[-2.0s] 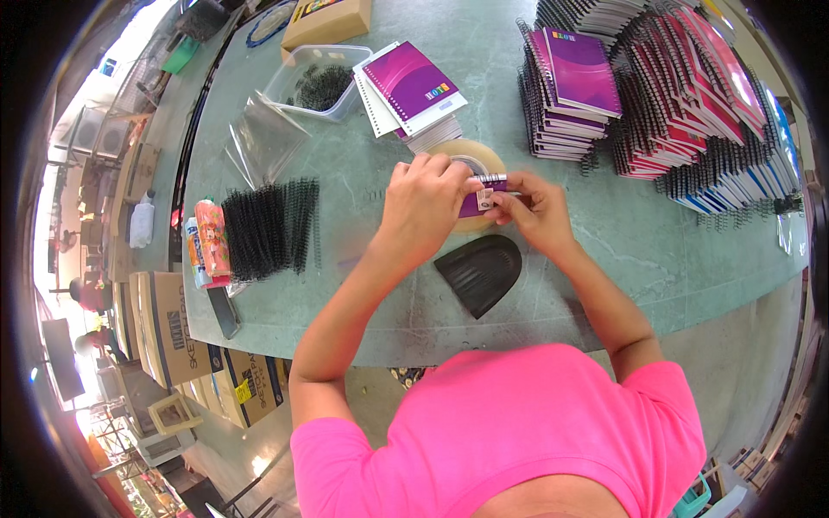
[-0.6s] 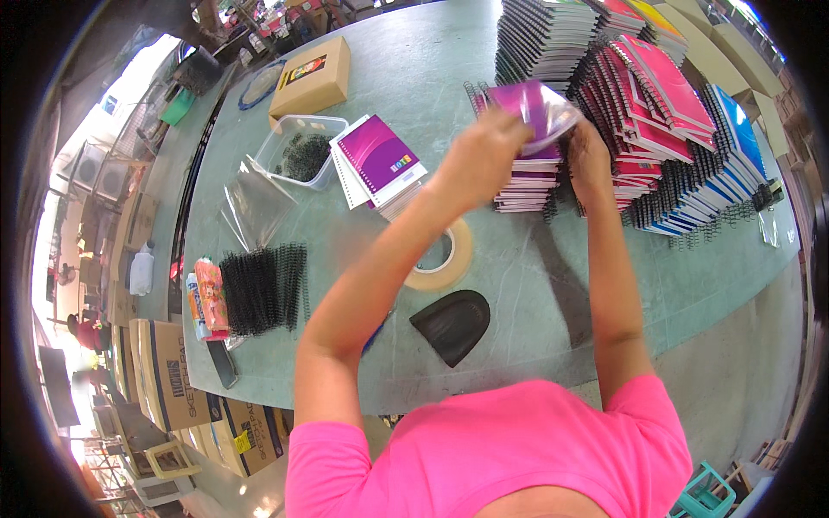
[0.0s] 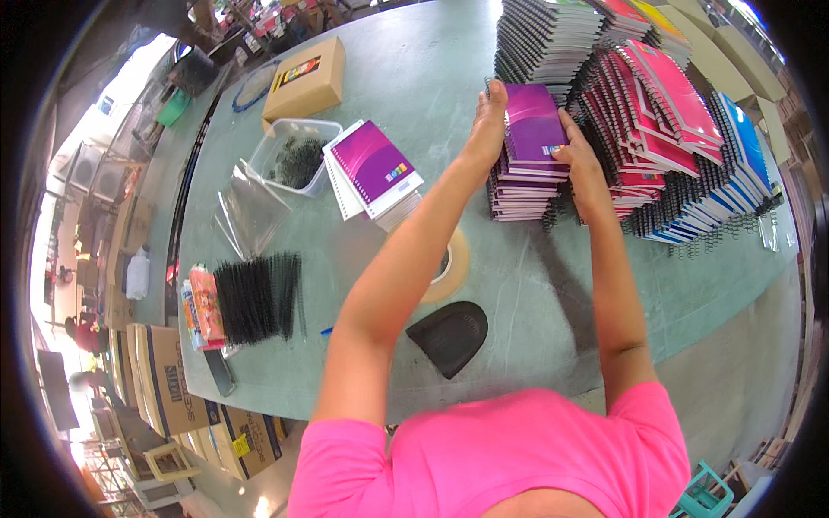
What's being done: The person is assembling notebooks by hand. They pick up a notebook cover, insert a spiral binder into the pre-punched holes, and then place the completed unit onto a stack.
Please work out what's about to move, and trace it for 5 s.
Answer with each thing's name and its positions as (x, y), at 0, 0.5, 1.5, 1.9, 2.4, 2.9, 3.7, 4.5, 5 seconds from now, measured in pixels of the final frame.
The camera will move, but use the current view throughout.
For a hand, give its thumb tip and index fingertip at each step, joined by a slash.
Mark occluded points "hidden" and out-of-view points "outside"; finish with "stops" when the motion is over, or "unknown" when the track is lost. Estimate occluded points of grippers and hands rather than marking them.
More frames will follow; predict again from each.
purple notebook: (374, 166) (377, 161) (423, 254) (424, 261) (411, 255) (417, 242) (417, 246) (427, 242) (423, 252)
black rubber pad: (449, 337) (449, 337) (449, 337) (449, 337) (449, 337) (449, 337) (449, 337) (379, 281) (383, 290)
black spiral coil: hidden hidden hidden hidden (303, 279) (339, 268) (340, 272) hidden hidden
left hand: (504, 87)/(506, 100) (280, 215)/(310, 196) (416, 269)/(397, 245) (417, 275)/(409, 257) (311, 278)/(301, 285) (361, 269)/(360, 253) (362, 263)/(358, 265) (384, 290)/(363, 259) (365, 278)/(356, 252)
right hand: (556, 149)/(554, 114) (392, 207)/(369, 183) (434, 267)/(434, 239) (429, 275)/(431, 231) (396, 259)/(392, 250) (394, 244)/(388, 238) (390, 258)/(381, 248) (436, 236)/(431, 229) (431, 248)/(425, 239)

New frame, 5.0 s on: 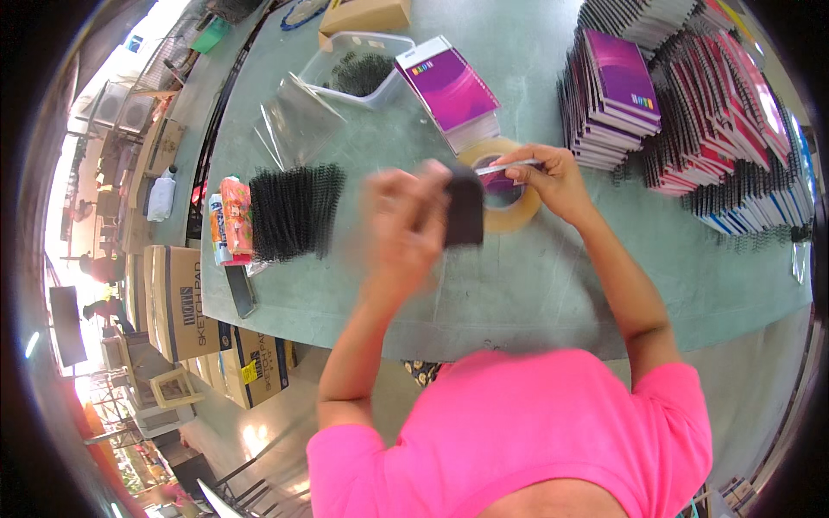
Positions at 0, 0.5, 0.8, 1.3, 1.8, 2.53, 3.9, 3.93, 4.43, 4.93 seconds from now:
purple notebook: (492, 176) (496, 173) (492, 182) (487, 183) (485, 191) (482, 180) (497, 181) stops
black rubber pad: (452, 207) (458, 201) (467, 273) (484, 303) (484, 303) (483, 227) (487, 269) stops
black spiral coil: hidden hidden (413, 194) (430, 186) (429, 196) (414, 176) (451, 178) (454, 181) (459, 186) (471, 183)
left hand: (433, 192)/(428, 160) (437, 188)/(430, 157) (486, 208)/(482, 187) (465, 187)/(456, 174) (464, 198)/(456, 188) (473, 252)/(477, 210) (508, 211)/(502, 184) (504, 204)/(498, 179) (495, 187)/(487, 174) (500, 181)/(491, 173)
right hand: (502, 173)/(496, 163) (501, 179)/(496, 161) (496, 193)/(485, 171) (497, 192)/(484, 175) (494, 198)/(482, 182) (502, 180)/(496, 167) (521, 186)/(519, 173) (521, 188)/(518, 174) (518, 173)/(506, 174) (518, 167)/(504, 172)

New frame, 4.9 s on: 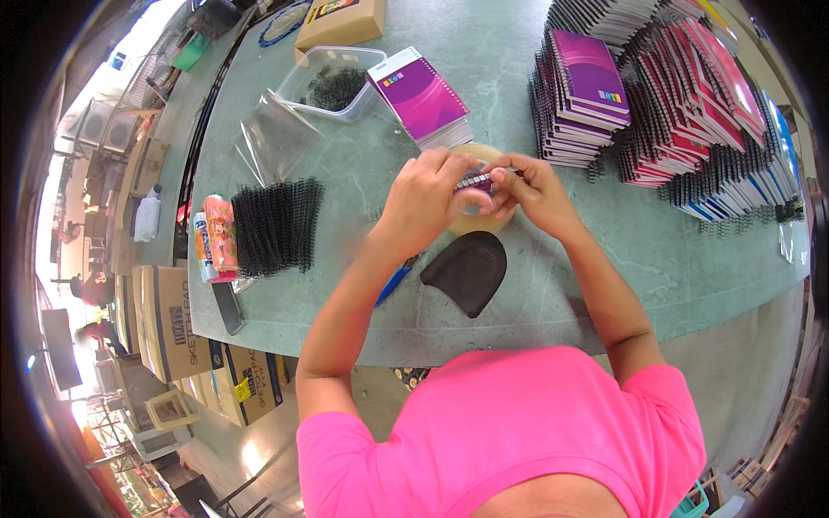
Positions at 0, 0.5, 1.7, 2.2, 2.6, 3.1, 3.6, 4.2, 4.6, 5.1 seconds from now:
purple notebook: (469, 185) (465, 183) (476, 178) (482, 181) (471, 186) (488, 177) (456, 181) (579, 92) (607, 57) (591, 71)
black spiral coil: (448, 188) (442, 173) (452, 180) (460, 177) (453, 184) (479, 170) (450, 171) (577, 61) (569, 43) (564, 67)
left hand: (476, 184)/(467, 177) (461, 186)/(453, 162) (479, 178)/(470, 161) (488, 180)/(474, 162) (494, 177)/(488, 168) (483, 176)/(488, 162) (508, 182)/(511, 166) (467, 102)/(431, 61) (613, 85)/(615, 49) (431, 131)/(421, 109)
right hand: (493, 170)/(480, 176) (481, 173)/(474, 167) (490, 179)/(480, 166) (506, 181)/(499, 168) (510, 189)/(501, 173) (498, 182)/(494, 170) (508, 185)/(505, 175) (606, 129)/(595, 105) (652, 93)/(635, 72) (593, 107)/(588, 71)

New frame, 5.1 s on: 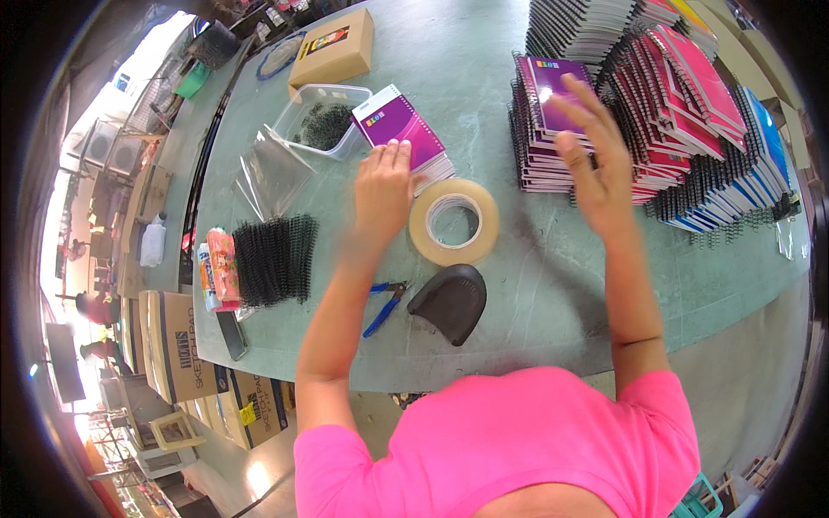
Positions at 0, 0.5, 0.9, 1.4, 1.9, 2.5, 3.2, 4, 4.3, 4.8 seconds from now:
purple notebook: (398, 128) (406, 140) (445, 204) (448, 220) (451, 222) (441, 214) (450, 213) (455, 214) (450, 209) (444, 204)
black rubber pad: (451, 302) (451, 302) (451, 302) (451, 302) (451, 302) (451, 302) (451, 302) (451, 302) (451, 302) (409, 254)
black spiral coil: hidden hidden hidden hidden (312, 234) (359, 235) (369, 239) (358, 247) (364, 228) (386, 211)
left hand: (415, 168)/(405, 147) (405, 163)/(404, 142) (415, 219)/(404, 196) (447, 233)/(438, 218) (331, 232)/(323, 234) (371, 226)/(370, 223) (395, 220)/(396, 232) (388, 231)/(379, 225) (400, 237)/(388, 225) (390, 236)/(383, 207)
right hand: (560, 138)/(556, 100) (492, 186)/(488, 161) (477, 204)/(477, 189) (456, 233)/(459, 206) (441, 224)/(444, 211) (427, 211)/(422, 198) (431, 217)/(421, 207) (419, 225)/(419, 213) (415, 219)/(408, 206) (458, 201)/(452, 191)

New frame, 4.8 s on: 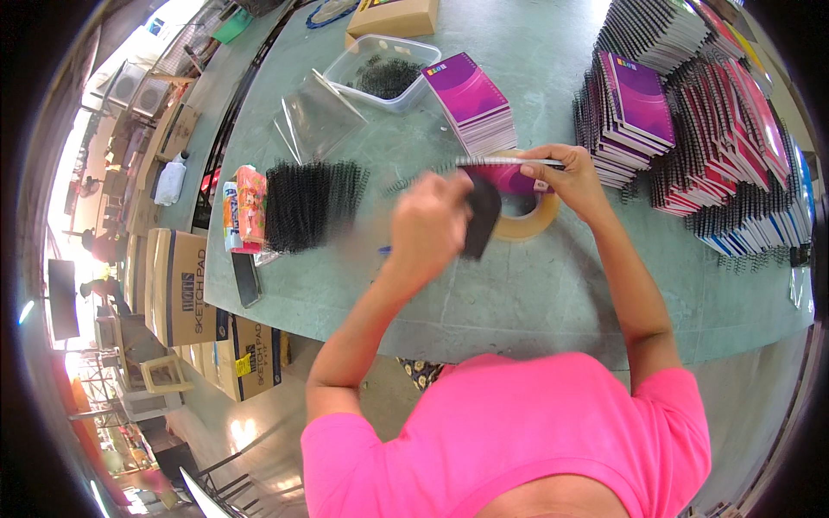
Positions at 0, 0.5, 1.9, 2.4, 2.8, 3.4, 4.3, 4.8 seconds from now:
purple notebook: (508, 174) (517, 180) (512, 177) (512, 179) (504, 180) (651, 102) (639, 94) (640, 98)
purple notebook: (465, 88) (465, 88) (465, 88) (465, 88) (465, 88) (465, 88) (474, 94) (516, 175)
black rubber pad: (475, 215) (486, 208) (533, 281) stops
black spiral coil: (447, 170) (453, 183) (497, 166) (498, 166) (494, 167) (628, 91) (609, 86) (616, 90)
left hand: (455, 194)/(455, 162) (481, 193)/(488, 172) (539, 251)/(539, 231) (540, 179)/(543, 167) (552, 188)/(557, 176) (537, 160)/(517, 111) (478, 139)/(480, 120) (378, 179)/(368, 173)
right hand: (522, 173)/(518, 162) (520, 185)/(515, 175) (528, 183)/(517, 166) (537, 190)/(533, 181) (546, 193)/(541, 184) (661, 107)/(657, 82) (606, 126)/(611, 98) (508, 174)/(511, 165)

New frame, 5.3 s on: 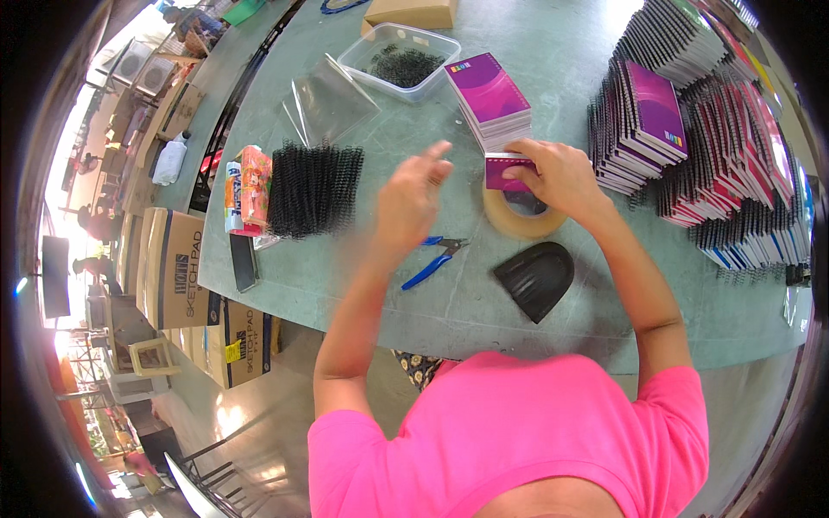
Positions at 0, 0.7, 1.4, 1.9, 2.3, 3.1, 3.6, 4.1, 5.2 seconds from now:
purple notebook: (528, 174) (529, 176) (525, 172) (534, 168) (505, 148) (514, 167) stops
black rubber pad: (536, 278) (536, 278) (536, 278) (536, 278) (543, 276) (447, 161) (448, 153) (469, 152) (510, 269)
black spiral coil: (414, 175) (442, 192) (446, 171) (428, 180) (429, 140) (448, 161) (486, 161) (508, 166) (496, 164)
left hand: (441, 167)/(435, 153) (480, 179)/(467, 171) (465, 175)/(456, 162) (493, 196)/(480, 183) (539, 272)/(546, 238) (460, 175)/(461, 149) (453, 158)/(457, 132) (477, 156)/(483, 134) (507, 171)/(501, 151)
right hand: (509, 167)/(511, 153) (509, 169)/(501, 157) (484, 168)/(488, 158) (506, 175)/(509, 165) (518, 150)/(517, 145) (527, 165)/(523, 154) (516, 168)/(512, 158) (523, 181)/(518, 168) (528, 181)/(521, 170)

